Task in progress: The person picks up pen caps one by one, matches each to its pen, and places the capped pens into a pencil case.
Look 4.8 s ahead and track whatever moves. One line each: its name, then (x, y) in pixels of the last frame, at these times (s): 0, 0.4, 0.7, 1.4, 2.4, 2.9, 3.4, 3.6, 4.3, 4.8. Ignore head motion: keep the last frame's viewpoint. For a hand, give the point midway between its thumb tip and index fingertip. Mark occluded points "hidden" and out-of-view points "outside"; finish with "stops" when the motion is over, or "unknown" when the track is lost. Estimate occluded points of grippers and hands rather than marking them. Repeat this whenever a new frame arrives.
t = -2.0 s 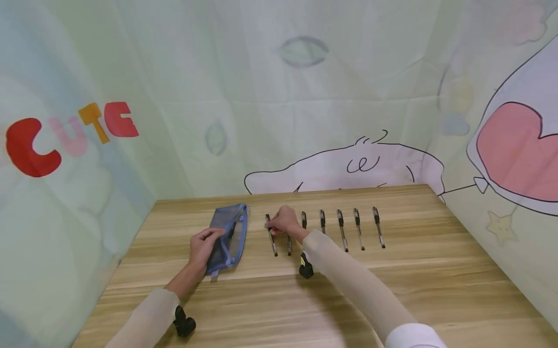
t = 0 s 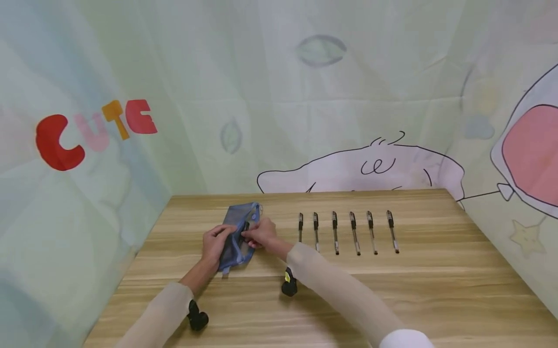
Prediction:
black capped gel pen: (300, 233) (300, 233) (300, 233) (300, 233) (300, 235) (301, 238) (291, 235) (284, 230) (253, 234) (246, 237)
right hand: (234, 234) (234, 236) (232, 235) (249, 228) (293, 217) (286, 223) (280, 217) (275, 210) (248, 217) (241, 226)

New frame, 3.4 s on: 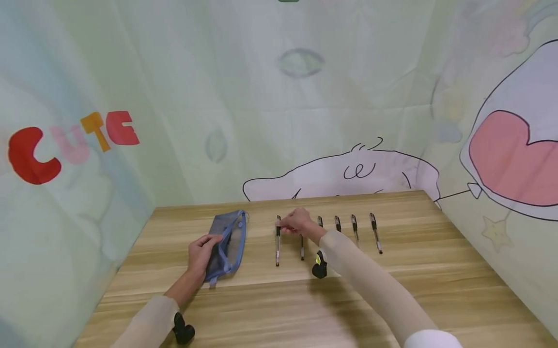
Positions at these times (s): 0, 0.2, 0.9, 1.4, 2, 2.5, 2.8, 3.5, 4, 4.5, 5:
black capped gel pen: (278, 241) (271, 235) (240, 241) (233, 245) hidden hidden hidden hidden hidden hidden hidden
black capped gel pen: (302, 242) (302, 242) (302, 242) (302, 242) (302, 242) (302, 242) (303, 239) (298, 237) (285, 236) (257, 237) (237, 244)
right hand: (267, 223) (262, 217) (235, 225) (228, 234) (251, 225) (285, 215) (293, 219) (285, 224) (275, 221) (254, 222) (235, 232)

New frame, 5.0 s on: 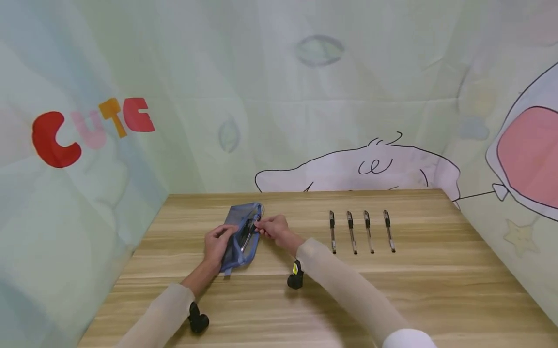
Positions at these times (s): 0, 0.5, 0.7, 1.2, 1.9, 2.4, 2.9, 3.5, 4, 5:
right hand: (246, 224) (244, 224) (243, 226) (239, 226) (240, 228) (262, 228) (294, 218) (322, 211) (323, 216) (307, 217)

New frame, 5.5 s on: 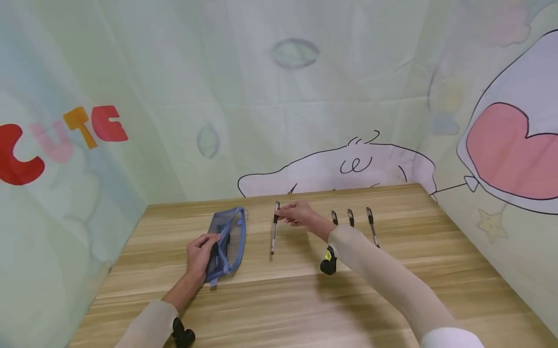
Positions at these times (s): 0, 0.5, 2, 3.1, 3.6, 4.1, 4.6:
black capped gel pen: (275, 228) (244, 233) hidden hidden hidden hidden hidden
black capped gel pen: (335, 220) (335, 220) (335, 220) (341, 232) (338, 232) (333, 232) (302, 221)
right hand: (266, 211) (241, 218) (261, 223) (324, 207) (323, 218) (317, 218) (300, 207)

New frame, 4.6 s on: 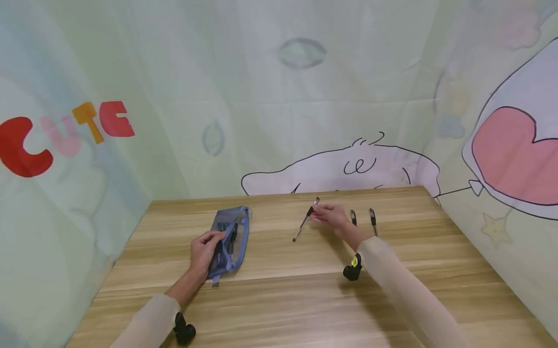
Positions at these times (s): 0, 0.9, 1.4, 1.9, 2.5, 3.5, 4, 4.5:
black capped gel pen: (306, 218) (260, 231) (242, 231) (238, 238) (234, 240) hidden hidden hidden
right hand: (302, 207) (251, 215) (238, 213) (232, 224) (225, 234) (277, 224) (311, 213) (334, 206)

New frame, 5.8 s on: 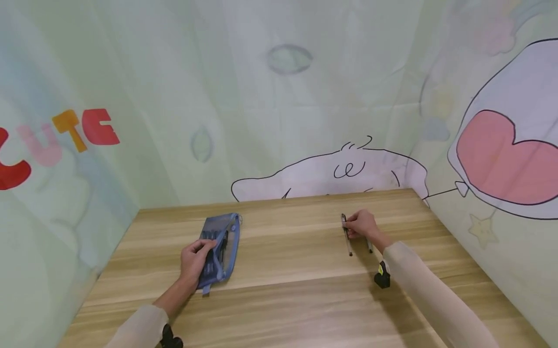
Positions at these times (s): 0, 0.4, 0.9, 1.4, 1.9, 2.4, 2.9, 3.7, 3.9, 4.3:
black capped gel pen: (347, 235) (350, 235) (334, 230) (313, 231) (281, 241) (260, 246) (242, 239) (226, 246) stops
right hand: (333, 223) (331, 223) (321, 215) (303, 219) (275, 228) (253, 232) (238, 227) (220, 236) (220, 236) (237, 232)

